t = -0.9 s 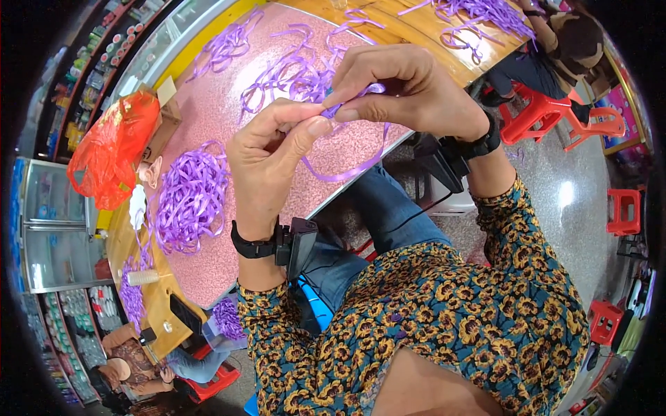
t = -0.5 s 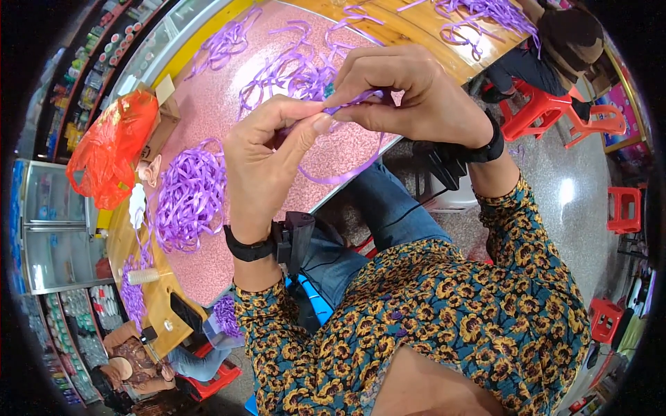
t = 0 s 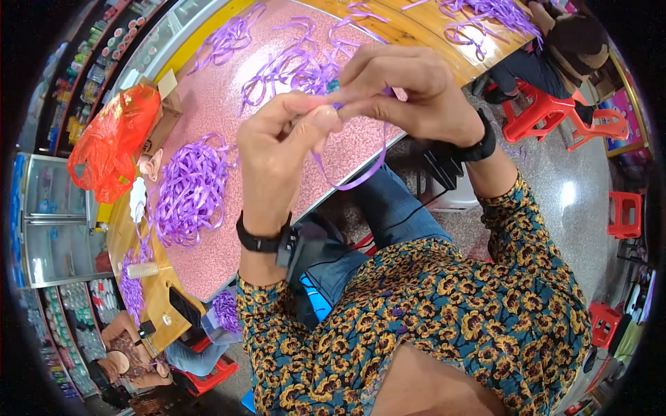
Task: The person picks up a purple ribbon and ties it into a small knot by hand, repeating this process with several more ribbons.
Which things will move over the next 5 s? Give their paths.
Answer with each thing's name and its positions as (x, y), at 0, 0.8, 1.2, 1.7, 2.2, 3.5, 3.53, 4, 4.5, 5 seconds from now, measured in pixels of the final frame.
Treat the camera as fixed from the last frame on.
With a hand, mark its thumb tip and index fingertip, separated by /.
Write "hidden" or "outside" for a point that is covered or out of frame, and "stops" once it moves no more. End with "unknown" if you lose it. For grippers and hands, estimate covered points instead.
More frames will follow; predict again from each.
purple satin ribbon: (338, 107) (327, 106) (334, 123) (334, 105) (332, 109) hidden hidden (343, 130) (337, 138) (347, 145)
left hand: (327, 112)/(327, 105) (319, 116)/(316, 105) (328, 130)/(323, 121) (332, 116)/(328, 102) (325, 122)/(316, 106) (401, 183)/(395, 179) (403, 183)/(396, 179) (344, 144)/(339, 132) (330, 151)/(323, 135) (339, 154)/(331, 140)
right hand: (351, 114)/(340, 101) (341, 104)/(336, 103) (348, 112)/(347, 125) (352, 97)/(344, 107) (349, 113)/(335, 102) (434, 161)/(413, 142) (436, 162)/(413, 140) (354, 127)/(358, 148) (355, 140)/(349, 130) (362, 145)/(355, 137)

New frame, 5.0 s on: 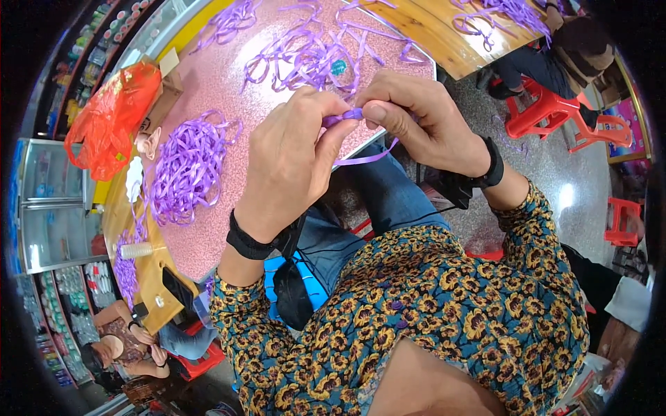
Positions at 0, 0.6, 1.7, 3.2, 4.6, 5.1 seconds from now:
purple satin ribbon: (354, 114) (365, 120) hidden (285, 100) (205, 11) (162, 111)
left hand: (345, 123)/(338, 108) (356, 134)/(354, 112) (435, 186)/(391, 184) (284, 110)/(278, 95) (195, 12)/(177, 13) (173, 146)/(165, 140)
right hand: (370, 114)/(363, 108) (378, 125)/(371, 115) (438, 157)/(419, 132) (289, 90)/(294, 99) outside/(216, 20) (146, 107)/(165, 114)

